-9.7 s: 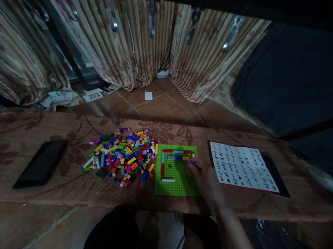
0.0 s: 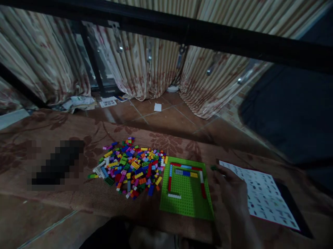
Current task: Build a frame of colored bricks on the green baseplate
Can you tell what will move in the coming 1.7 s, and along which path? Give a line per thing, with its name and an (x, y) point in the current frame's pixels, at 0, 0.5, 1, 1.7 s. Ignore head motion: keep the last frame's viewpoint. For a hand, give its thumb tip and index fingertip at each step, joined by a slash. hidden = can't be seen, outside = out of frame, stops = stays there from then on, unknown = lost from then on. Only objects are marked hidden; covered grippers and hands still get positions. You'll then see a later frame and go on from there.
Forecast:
small dark green brick: (213, 167) (210, 171) (207, 176) (189, 188)
right hand: (214, 171)/(214, 167) (217, 173)/(211, 169) (211, 180)/(206, 174) (194, 193)/(186, 187)

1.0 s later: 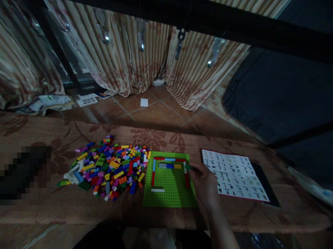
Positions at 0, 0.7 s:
small dark green brick: (188, 167) (172, 181)
left hand: (160, 206)/(157, 212) (148, 198)/(148, 202)
right hand: (192, 170)/(188, 164) (177, 185)/(169, 180)

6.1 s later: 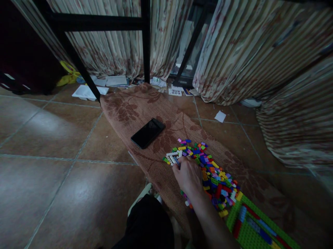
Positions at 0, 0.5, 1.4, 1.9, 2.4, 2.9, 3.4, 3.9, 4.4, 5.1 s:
long light blue brick: hidden (286, 232) outside outside outside outside outside outside outside outside
long white brick: hidden outside (253, 241) (250, 235) (251, 241) (252, 246) (254, 246) outside (253, 248) outside
right hand: (177, 162)/(176, 164) (287, 235)/(278, 233) outside outside outside outside outside outside outside outside

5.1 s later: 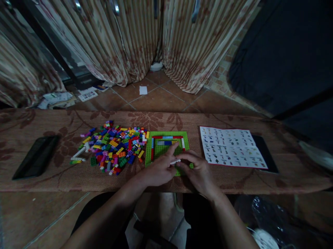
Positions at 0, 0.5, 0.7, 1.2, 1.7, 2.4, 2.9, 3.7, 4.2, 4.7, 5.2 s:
long white brick: (175, 162) (191, 163) (187, 164) (180, 162) stops
left hand: (174, 169)/(181, 144) (165, 154)/(171, 151) (167, 155)/(171, 155) (172, 160)/(175, 161) (178, 162)/(177, 166) (177, 162)/(175, 167) (177, 163)/(175, 168) (176, 163)/(175, 167) (175, 165)/(175, 168) stops
right hand: (177, 163)/(174, 161) (197, 164)/(194, 163) (192, 165)/(189, 166) (187, 164)/(182, 163) (187, 163)/(183, 161) (190, 162)/(185, 164) stops

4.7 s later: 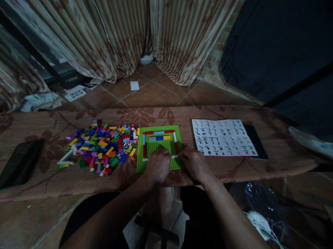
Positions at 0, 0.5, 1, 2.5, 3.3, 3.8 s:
right hand: (181, 156)/(178, 160) (182, 156)/(179, 161) (181, 156)/(178, 161) (241, 156)/(244, 152) (229, 153)/(233, 147) (233, 154)/(234, 149)

